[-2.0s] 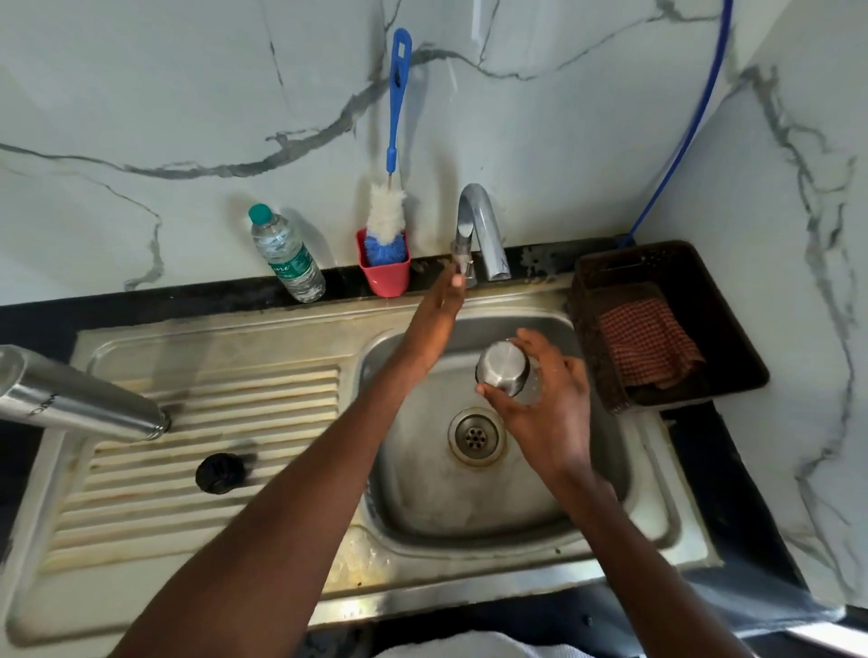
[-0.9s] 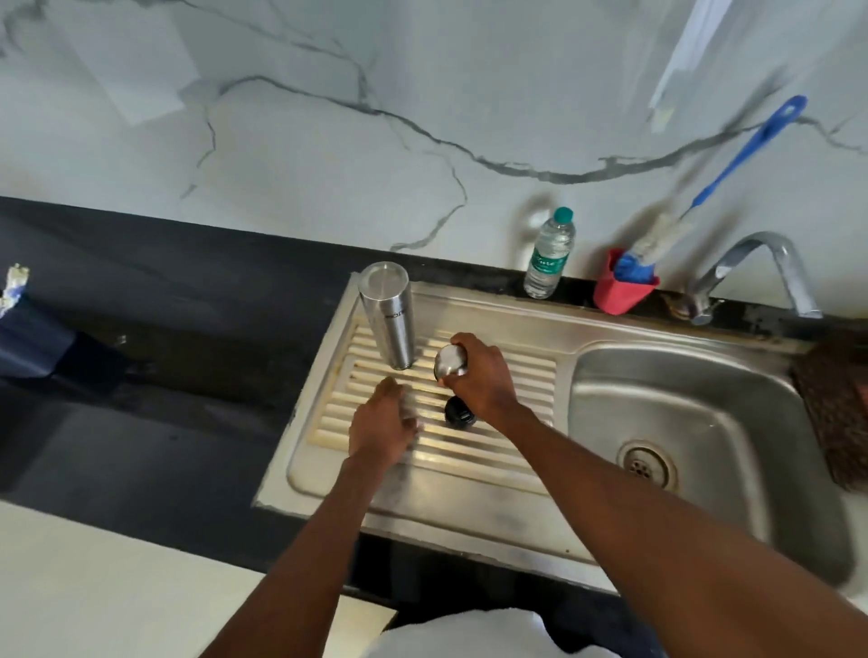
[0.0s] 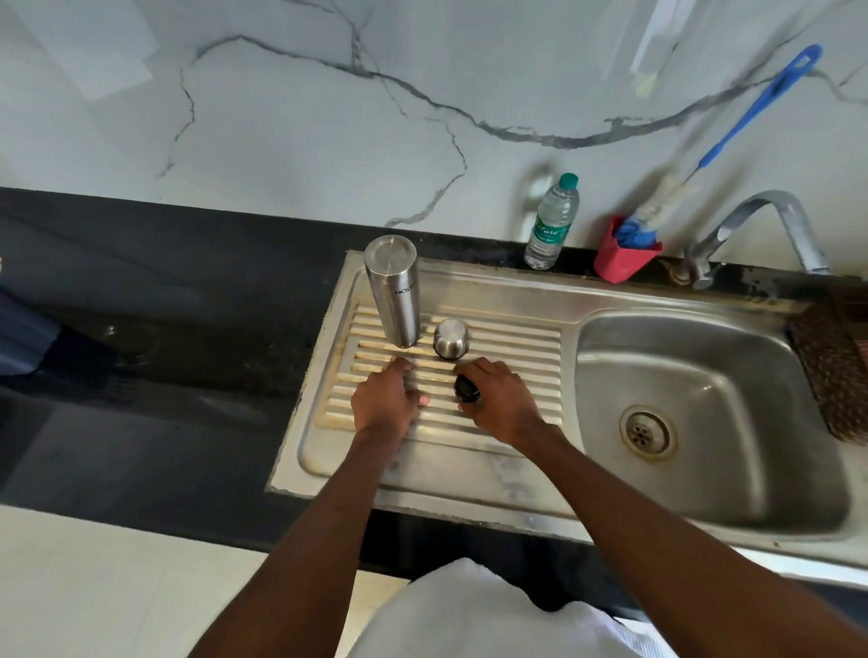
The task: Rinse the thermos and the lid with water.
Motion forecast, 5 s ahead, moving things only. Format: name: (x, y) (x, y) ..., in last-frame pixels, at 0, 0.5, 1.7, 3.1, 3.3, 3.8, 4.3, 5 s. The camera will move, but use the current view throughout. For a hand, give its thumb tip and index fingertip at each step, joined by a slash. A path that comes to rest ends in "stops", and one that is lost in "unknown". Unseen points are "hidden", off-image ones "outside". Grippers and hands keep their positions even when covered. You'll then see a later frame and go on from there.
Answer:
black thermos stopper: (467, 388) (626, 384) (735, 318) (713, 315) (719, 316) (712, 315) (717, 329) (733, 317)
chrome tap handle: (697, 270) (697, 270) (713, 255) (701, 269) stops
left hand: (424, 392)/(411, 360) (474, 402)/(473, 363) (716, 269)/(703, 281) (613, 362)/(600, 354) (609, 365)/(595, 360) (610, 365)/(592, 366) (607, 367)/(592, 369) (601, 370)/(589, 369)
right hand: (461, 410)/(455, 372) (624, 372)/(623, 372) (757, 306)/(728, 314) (740, 299)/(700, 312) (742, 302)/(703, 312) (697, 319)/(711, 303) (730, 320)/(712, 325) (715, 328)/(733, 309)

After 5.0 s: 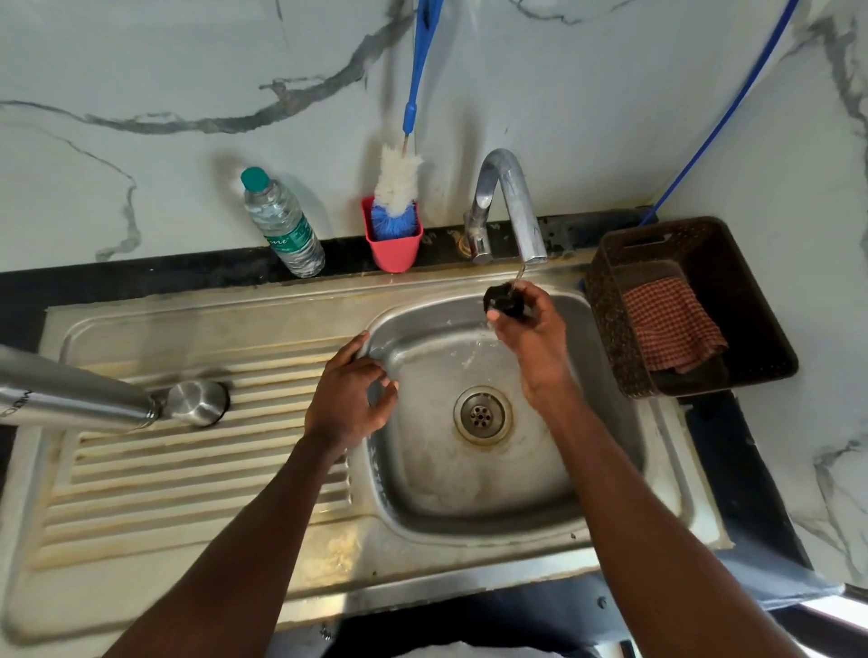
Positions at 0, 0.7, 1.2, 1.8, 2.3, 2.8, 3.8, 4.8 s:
black thermos stopper: (505, 301) (503, 308) (489, 300) (497, 312) (494, 289) (524, 323) (463, 407) (238, 396)
left hand: (393, 386)/(384, 385) (392, 383)/(383, 383) (391, 383)/(383, 382) (392, 383)/(385, 381) (431, 292)/(437, 287) (472, 216)/(491, 231) (292, 444)/(295, 430) (174, 487)/(143, 475)
right hand: (487, 320)/(506, 291) (518, 292)/(493, 307) (502, 285)/(483, 298) (511, 298)/(488, 301) (487, 307)/(507, 275) (509, 333)/(539, 296) (444, 419)/(472, 386) (234, 425)/(225, 393)

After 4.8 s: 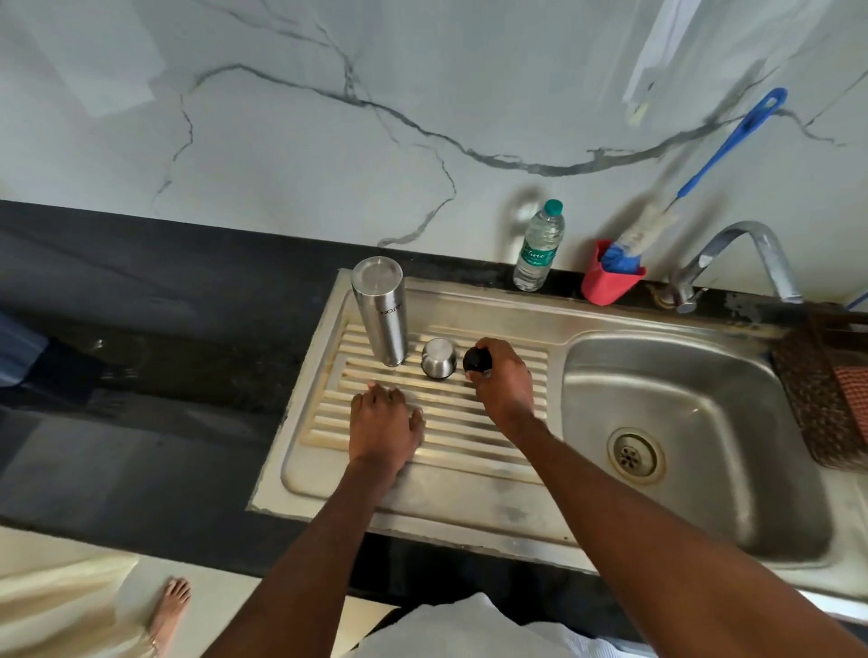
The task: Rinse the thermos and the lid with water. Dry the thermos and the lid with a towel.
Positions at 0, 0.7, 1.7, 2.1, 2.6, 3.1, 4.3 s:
red checkered towel: (854, 396) (854, 396) (861, 401) (832, 397) outside (676, 394) (622, 399)
left hand: (416, 413)/(388, 400) (475, 408)/(479, 383) outside outside/(864, 366) (835, 339)/(813, 341) (669, 368)/(677, 356) (627, 387)/(616, 355)
right hand: (474, 379)/(478, 352) (586, 416)/(582, 401) outside outside outside (735, 388)/(771, 359) (668, 389)/(651, 380)

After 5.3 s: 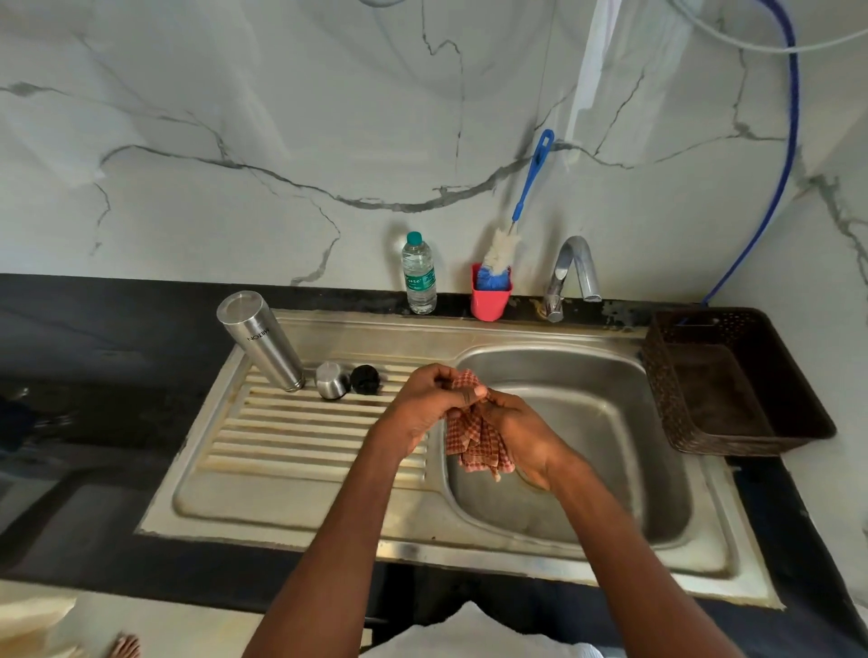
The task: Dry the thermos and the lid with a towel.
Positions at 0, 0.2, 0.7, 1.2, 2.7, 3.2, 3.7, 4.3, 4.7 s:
stainless steel thermos: (262, 342) (262, 342) (262, 342) (262, 342) (265, 323) (406, 333) (518, 367) (498, 348) (492, 359)
red checkered towel: (476, 427) (475, 424) (484, 386) (430, 390) (379, 384) (522, 394) (551, 382) (511, 347) (500, 284)
left hand: (482, 393)/(470, 382) (473, 382)/(468, 376) (473, 409)/(488, 355) (396, 345)/(380, 346) (278, 338)/(245, 313) (431, 347)/(403, 304) (514, 324)/(572, 359) (488, 298)/(517, 307) (474, 299)/(505, 292)
right hand: (476, 395)/(456, 404) (482, 394)/(461, 401) (509, 382)/(469, 379) (429, 405)/(423, 382) (368, 379)/(382, 361) (514, 384)/(523, 365) (530, 421)/(530, 377) (506, 354)/(515, 302) (495, 286)/(501, 244)

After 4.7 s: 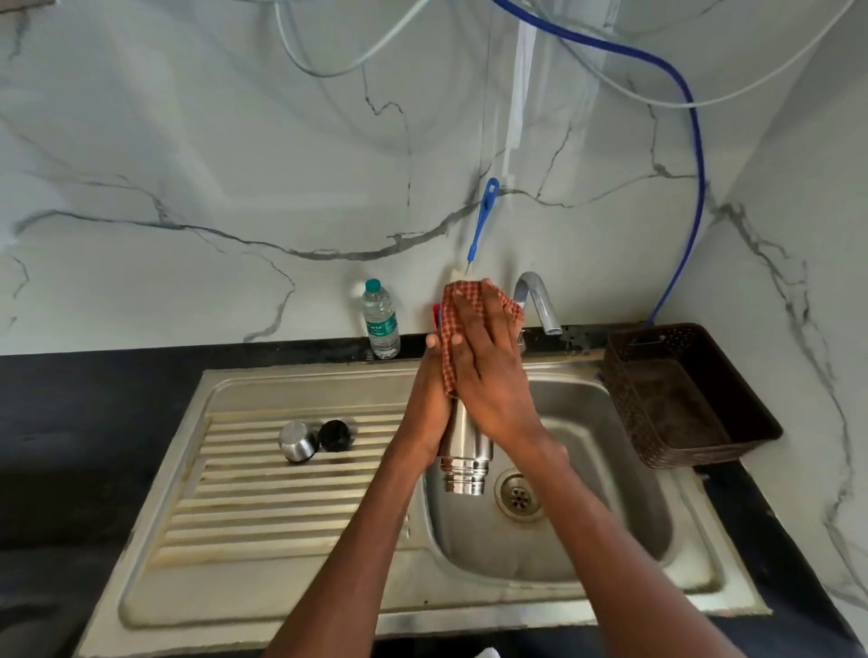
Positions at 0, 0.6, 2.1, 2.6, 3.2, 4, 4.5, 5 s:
stainless steel thermos: (465, 400) (468, 400) (462, 385) (445, 367) (449, 384) (454, 375) (429, 367) (446, 381)
red checkered towel: (468, 330) (466, 338) (460, 306) (441, 375) (445, 348) (449, 373) (425, 398) (441, 342)
left hand: (443, 345)/(472, 335) (446, 335)/(474, 332) (434, 319)/(462, 314) (437, 319)/(457, 328) (427, 327)/(455, 327) (428, 315)/(479, 329) (429, 311)/(447, 330) (424, 316)/(464, 324)
right hand: (463, 333)/(464, 290) (467, 343)/(472, 296) (455, 307)/(465, 261) (445, 374)/(450, 323) (447, 345)/(455, 297) (444, 380)/(450, 331) (428, 406)/(435, 350) (448, 338)/(461, 289)

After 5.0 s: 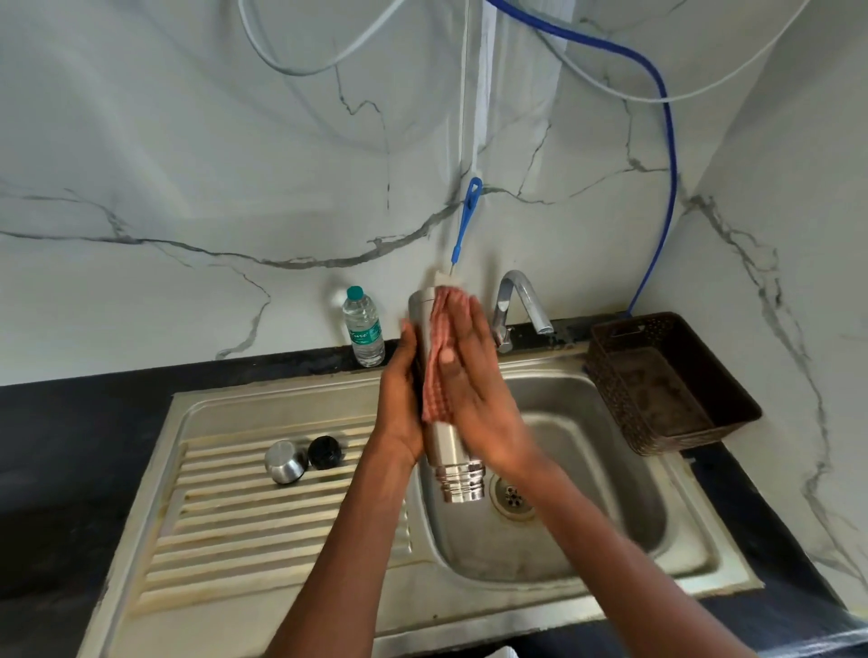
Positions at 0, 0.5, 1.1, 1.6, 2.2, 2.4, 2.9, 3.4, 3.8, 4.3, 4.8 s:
stainless steel thermos: (445, 391) (455, 412) (462, 388) (479, 396) (495, 396) (494, 397) (484, 405) (474, 412) (454, 374) (442, 383) (450, 380)
red checkered towel: (441, 353) (453, 358) (468, 402) (490, 348) (523, 339) (518, 349) (496, 380) (486, 410) (476, 472) (475, 488) (487, 490)
left hand: (418, 325)/(458, 330) (439, 340)/(472, 335) (434, 324)/(458, 336) (469, 330)/(492, 332) (495, 338)/(506, 328) (485, 326)/(467, 309) (452, 319)/(484, 332) (469, 314)/(469, 331) (409, 290)/(445, 310) (436, 310)/(430, 328) (451, 326)/(449, 331)
right hand: (448, 348)/(458, 296) (457, 350)/(468, 300) (480, 394)/(500, 346) (498, 324)/(517, 287) (531, 329)/(560, 297) (528, 298)/(531, 278) (507, 328)/(481, 334) (487, 339)/(465, 353) (492, 384)/(418, 428) (454, 423)/(455, 427) (465, 441)/(454, 449)

